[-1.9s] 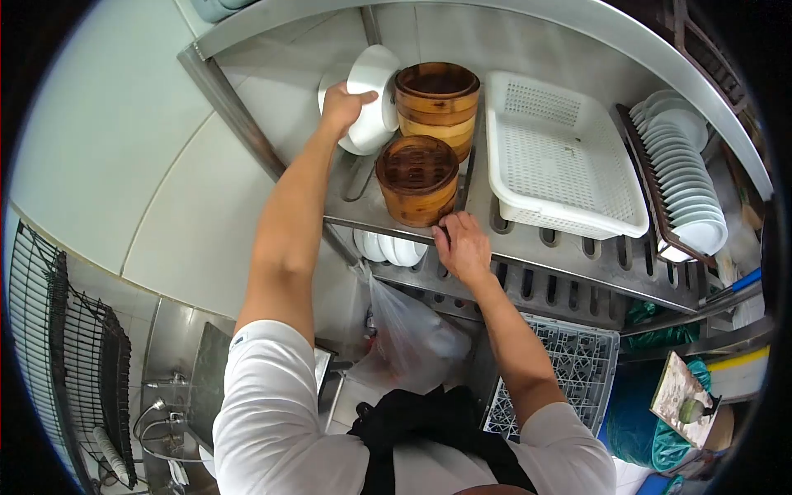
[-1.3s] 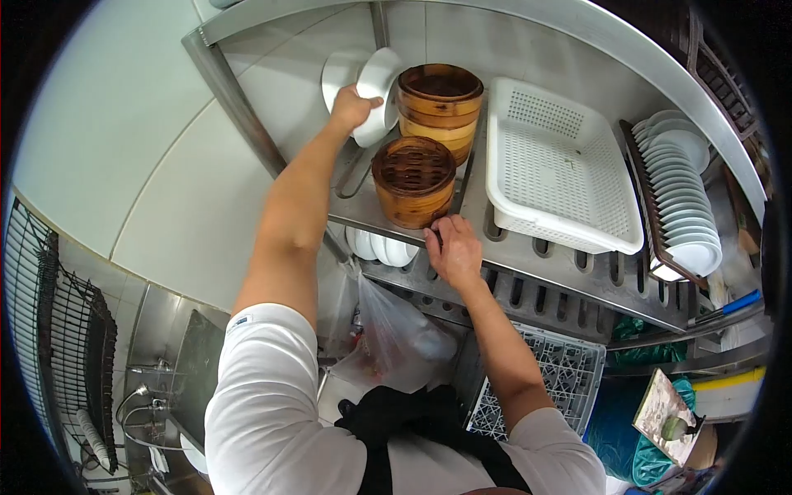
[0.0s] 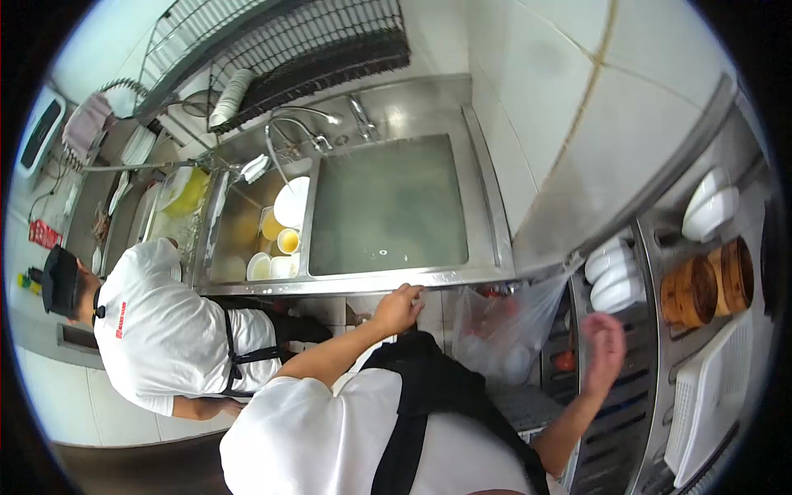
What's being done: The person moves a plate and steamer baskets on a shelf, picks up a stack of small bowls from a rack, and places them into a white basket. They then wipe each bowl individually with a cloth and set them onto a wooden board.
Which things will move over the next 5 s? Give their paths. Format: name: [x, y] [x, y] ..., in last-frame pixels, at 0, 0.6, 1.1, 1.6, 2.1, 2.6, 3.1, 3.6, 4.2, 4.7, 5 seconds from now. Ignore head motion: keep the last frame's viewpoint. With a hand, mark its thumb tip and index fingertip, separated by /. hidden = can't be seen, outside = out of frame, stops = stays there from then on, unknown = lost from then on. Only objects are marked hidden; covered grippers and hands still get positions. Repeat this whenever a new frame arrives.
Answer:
stack of small white bowls: [230, 99] [230, 99] [227, 99] [255, 100] [264, 102] [263, 97] [268, 82] [284, 71] [408, 212] outside outside
left hand: [421, 303]/[421, 287] [354, 254]/[352, 238] [211, 118]/[206, 107] [226, 118]/[222, 105] [244, 112]/[224, 95] [243, 112]/[223, 92] [234, 87]/[238, 80] [239, 80]/[234, 80] [372, 285]/[386, 204] outside outside
right hand: [600, 326]/[598, 315] [454, 319]/[464, 306] [260, 128]/[262, 120] [239, 77]/[246, 67] [248, 69]/[253, 63] [247, 70]/[248, 73] [248, 69]/[252, 71] [248, 59]/[255, 60] [389, 151]/[413, 149] outside outside

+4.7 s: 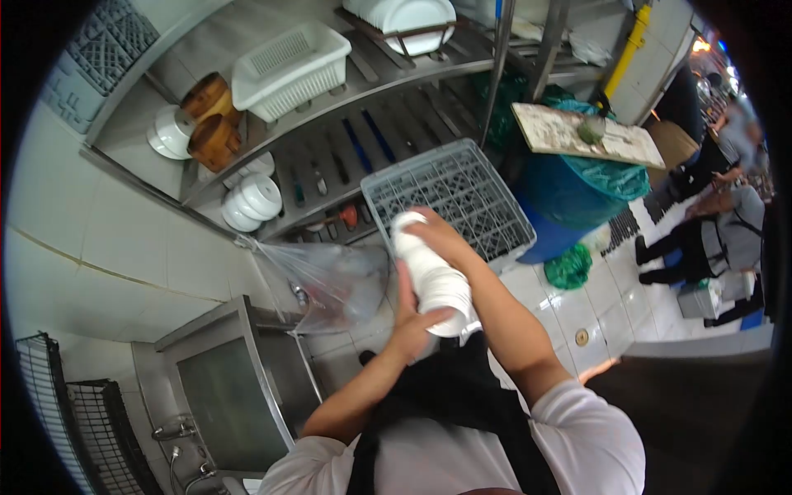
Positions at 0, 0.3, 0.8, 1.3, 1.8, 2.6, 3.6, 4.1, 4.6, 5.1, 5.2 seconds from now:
stack of small white bowls: [431, 275] [475, 264] [389, 106] [286, 53] [294, 73] hidden hidden hidden hidden hidden hidden
white perforated plastic basket: [290, 69] [290, 69] [290, 69] [290, 69] [290, 69] [310, 80] [443, 213] [442, 211] [442, 214] [448, 199] [448, 199]
left hand: [449, 309]/[406, 257] [493, 288]/[463, 240] [406, 127]/[361, 86] [272, 43]/[285, 39] [288, 77]/[284, 68] [257, 116]/[259, 116] [418, 267]/[410, 251] [409, 256]/[402, 249] [413, 260]/[407, 250] [557, 177]/[552, 161] [591, 160]/[578, 139]
right hand: [406, 226]/[410, 209] [461, 218]/[461, 210] [364, 59]/[370, 56] [285, 29]/[283, 39] [291, 55]/[294, 57] [368, 68]/[371, 64] [513, 229]/[507, 209] [515, 223]/[517, 221] [541, 302]/[538, 307] [558, 335]/[557, 338] [570, 326]/[568, 330]

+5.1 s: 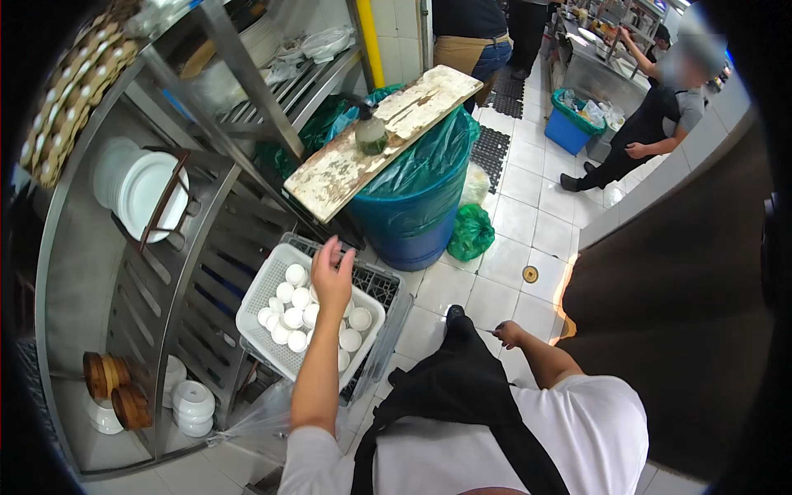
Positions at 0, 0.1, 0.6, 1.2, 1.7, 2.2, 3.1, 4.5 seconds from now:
spray bottle with black trigger: [370, 132] [370, 132] [375, 126] [430, 79] stops
blue-grey cloth: outside outside outside outside outside outside [485, 186] [410, 229]
left hand: [352, 250]/[337, 237] [376, 190]/[351, 177] [397, 122]/[367, 114] [442, 85]/[418, 69] outside unknown
right hand: [491, 331]/[494, 332] [497, 315]/[499, 315] [543, 323]/[543, 326] [537, 282]/[536, 285] [526, 261]/[526, 267] [527, 256]/[527, 261] [505, 154]/[512, 162] [520, 159]/[497, 155]

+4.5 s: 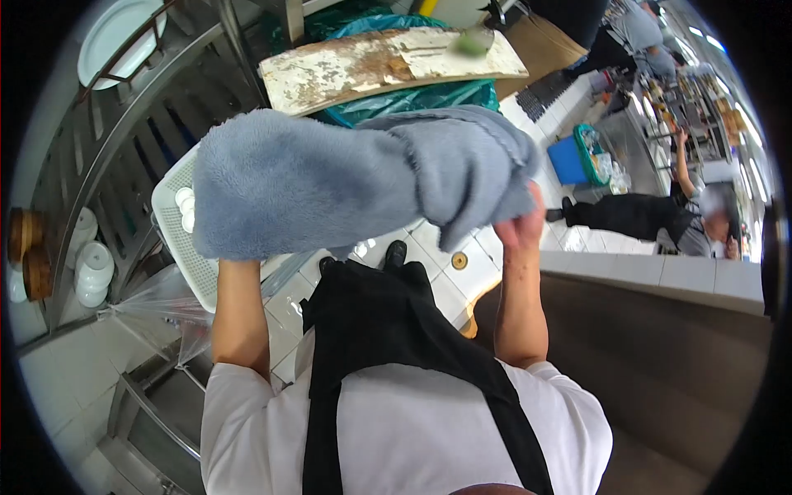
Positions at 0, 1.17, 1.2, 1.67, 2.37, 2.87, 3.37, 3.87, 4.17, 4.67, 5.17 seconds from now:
blue-grey cloth: [365, 179] [488, 216] [490, 219] [526, 249] [421, 290] [553, 186] [445, 249] [470, 193] [459, 183] [458, 195] [351, 235]
left hand: [245, 162]/[249, 134] [468, 187]/[479, 184] [473, 187]/[485, 187] [521, 175]/[530, 193] [384, 257]/[381, 258] [518, 156]/[509, 160] [389, 191]/[393, 194] [408, 137]/[414, 136] [390, 106]/[383, 103] [352, 86]/[360, 71] [264, 219]/[255, 215]
right hand: [527, 178]/[506, 157] [586, 270]/[574, 233] [584, 266]/[572, 232] [588, 268]/[580, 266] [454, 314]/[455, 317] [587, 237]/[578, 244] [512, 251]/[501, 249] [561, 194]/[551, 188] [556, 181]/[551, 171] [556, 221]/[546, 212] [338, 227]/[334, 196]

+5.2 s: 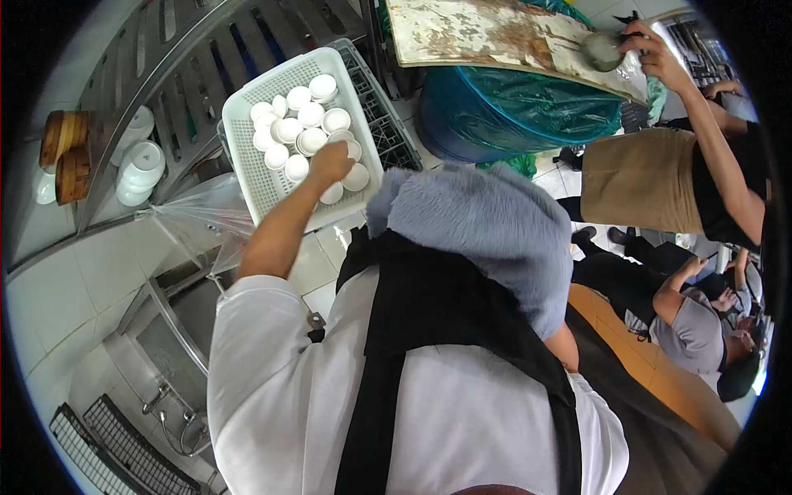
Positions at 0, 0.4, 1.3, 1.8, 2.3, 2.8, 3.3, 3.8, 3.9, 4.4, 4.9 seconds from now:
blue-grey cloth: [483, 235] [422, 186] [381, 124] [435, 111] [479, 116] [450, 138] [465, 136] [559, 192] [559, 202] [561, 192] [543, 189]
small white bowl: hidden hidden [342, 128] [359, 81] [426, 96] [416, 106] [411, 107] [448, 4] [463, 5] [482, 5] [482, 5]
left hand: [352, 158]/[342, 150] [355, 151]/[347, 144] [338, 121]/[345, 117] [398, 107]/[371, 58] [393, 107]/[396, 99] [392, 107]/[398, 108] [375, 113]/[376, 111] [449, 17]/[446, 16] [462, 14]/[460, 14] [480, 21]/[482, 13] [340, 131]/[334, 131]
right hand: [477, 226]/[478, 187] [381, 170]/[380, 159] [374, 82]/[377, 61] [390, 85]/[407, 66] [435, 91]/[438, 46] [390, 129]/[412, 83] [452, 77]/[433, 71] [539, 155]/[543, 147] [552, 155]/[551, 155] [561, 134]/[557, 133] [511, 181]/[520, 137]

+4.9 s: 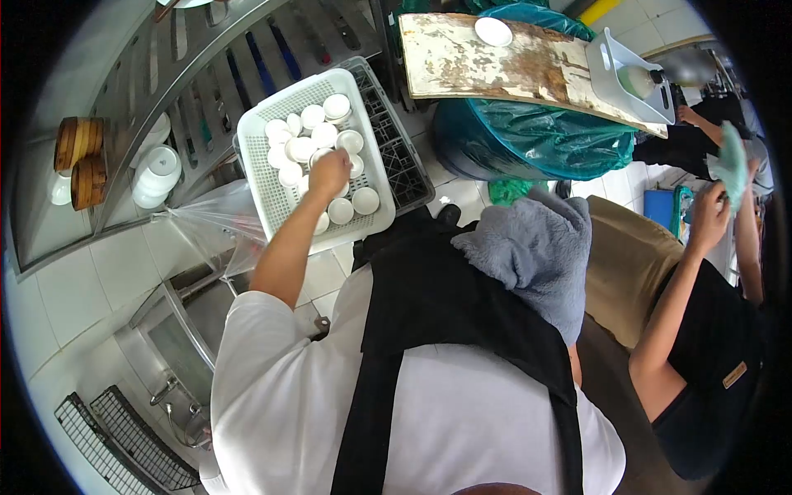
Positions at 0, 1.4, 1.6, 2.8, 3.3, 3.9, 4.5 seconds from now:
blue-grey cloth: [532, 254] [509, 181] [540, 191] [549, 239] [515, 226] [510, 211] [516, 202]
small white bowl: hidden [466, 115] [494, 136] [502, 29] stops
small white bowl: hidden hidden hidden [374, 201] [385, 189] [399, 172] [476, 135]
left hand: [351, 157]/[346, 156] [462, 127]/[455, 85] [464, 121]/[477, 108] [394, 120]/[389, 118] [375, 201]/[368, 199] [382, 164]/[389, 166] [468, 145]/[467, 111]
right hand: [504, 242]/[515, 202] [482, 151]/[499, 111] [511, 156]/[529, 118] [537, 237]/[546, 210] [500, 216]/[502, 164] [496, 173]/[497, 160] [491, 158]/[502, 143]

